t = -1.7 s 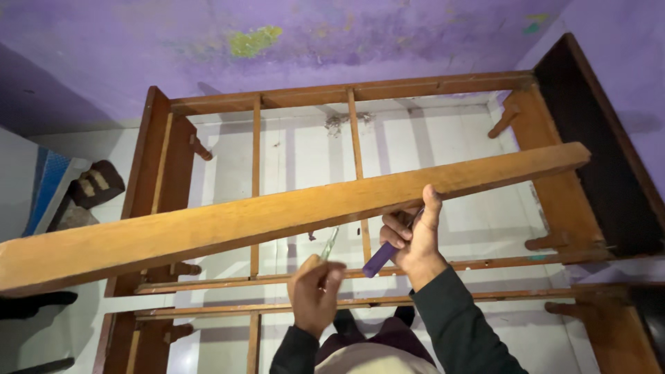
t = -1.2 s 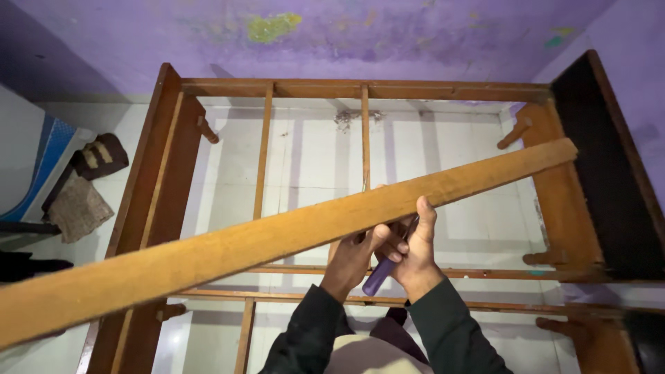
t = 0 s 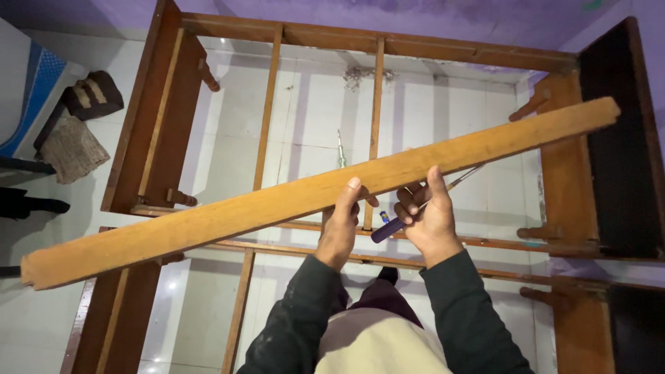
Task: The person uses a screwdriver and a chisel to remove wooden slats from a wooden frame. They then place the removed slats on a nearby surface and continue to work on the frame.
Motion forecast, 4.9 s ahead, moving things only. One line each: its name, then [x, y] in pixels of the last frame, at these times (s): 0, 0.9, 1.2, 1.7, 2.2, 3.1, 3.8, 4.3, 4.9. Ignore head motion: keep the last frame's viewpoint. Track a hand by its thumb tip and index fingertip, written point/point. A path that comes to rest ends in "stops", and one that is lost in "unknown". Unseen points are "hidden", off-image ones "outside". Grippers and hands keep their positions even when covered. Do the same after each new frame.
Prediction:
long wooden slat: [335, 187] [308, 181] [301, 206] [222, 256] [108, 320] outside outside outside outside
purple-handled screwdriver: [421, 209] [420, 200] [411, 208] [345, 225] [241, 268] [161, 319] outside outside outside
clear tester screwdriver: [342, 156] [315, 152] [306, 173] [217, 227] [89, 290] outside outside outside outside
left hand: [354, 181]/[371, 205] [343, 173]/[356, 188] [336, 191]/[350, 207] [250, 240]/[268, 232] [124, 304]/[149, 288] outside outside outside outside
right hand: [439, 166]/[415, 170] [426, 167]/[402, 177] [415, 174]/[388, 175] [338, 191]/[326, 204] [224, 235]/[208, 237] [122, 299]/[105, 306] outside outside outside

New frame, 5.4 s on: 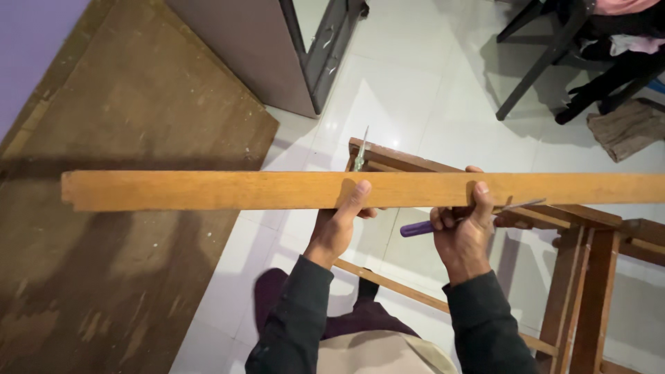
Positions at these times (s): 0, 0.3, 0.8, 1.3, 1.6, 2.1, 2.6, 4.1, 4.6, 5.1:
long wooden slat: [384, 190] [383, 179] [354, 167] [298, 158] [265, 154] [251, 148] [237, 101] [236, 115] [211, 135] [212, 139]
purple-handled screwdriver: [462, 219] [472, 209] [418, 190] [312, 180] [237, 174] [224, 152] [245, 133] [132, 61] [164, 108] [171, 110]
clear tester screwdriver: [361, 158] [368, 143] [315, 129] [184, 106] [122, 102] [76, 97] hidden hidden [105, 73] [122, 80]
left hand: [364, 183]/[373, 192] [372, 171]/[381, 180] [302, 141]/[337, 156] [165, 123]/[208, 145] [99, 129]/[148, 145] [55, 120]/[119, 138] [113, 56]/[145, 73] [179, 113]/[176, 107] [115, 98]/[121, 72] [131, 106]/[132, 77]
right hand: [479, 181]/[466, 170] [491, 169]/[475, 161] [429, 153]/[417, 146] [319, 151]/[316, 163] [251, 138]/[250, 148] [230, 121]/[226, 130] [253, 91]/[238, 116] [110, 70]/[129, 41] [150, 113]/[164, 93] [159, 121]/[171, 99]

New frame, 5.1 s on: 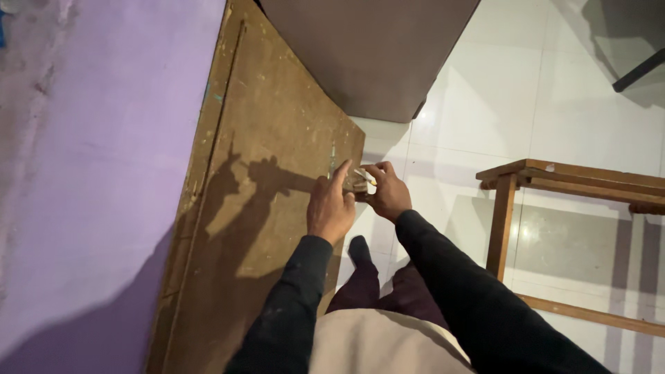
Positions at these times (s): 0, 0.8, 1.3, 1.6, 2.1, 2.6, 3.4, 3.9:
long wooden slat: [355, 185] [381, 183] [361, 182] [327, 182] [300, 187] [294, 191] [299, 181] [299, 181]
purple-handled screwdriver: [368, 181] [434, 212] [432, 211] [403, 217] [369, 224] [365, 231] [441, 216] [632, 311]
clear tester screwdriver: [332, 164] [348, 168] [335, 156] [287, 160] [242, 170] [219, 173] [334, 152] [519, 248]
left hand: [349, 196]/[348, 159] [364, 178]/[366, 172] [339, 170]/[343, 162] [296, 180]/[297, 166] [253, 183]/[249, 163] [240, 194]/[230, 175] [352, 188]/[359, 169] [532, 299]/[539, 285]
right hand: [355, 196]/[364, 167] [421, 204]/[413, 195] [419, 202]/[410, 194] [389, 209]/[384, 201] [355, 224]/[351, 217] [351, 229]/[347, 221] [460, 196]/[423, 198] [615, 300]/[596, 265]

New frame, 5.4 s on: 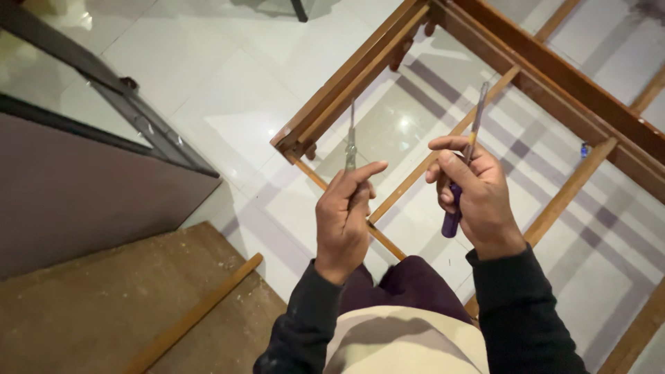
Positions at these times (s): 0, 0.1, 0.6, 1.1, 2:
purple-handled screwdriver: [467, 161] [482, 157] [496, 138] [486, 113] [549, 82]
clear tester screwdriver: [351, 151] [352, 149] [366, 118] [342, 106] [375, 139]
left hand: [364, 189]/[382, 164] [364, 185]/[383, 164] [378, 159]/[398, 140] [355, 149]/[376, 132] [388, 156]/[389, 141]
right hand: [446, 154]/[434, 148] [462, 148]/[449, 143] [469, 129]/[473, 114] [462, 110]/[461, 96] [525, 70]/[511, 78]

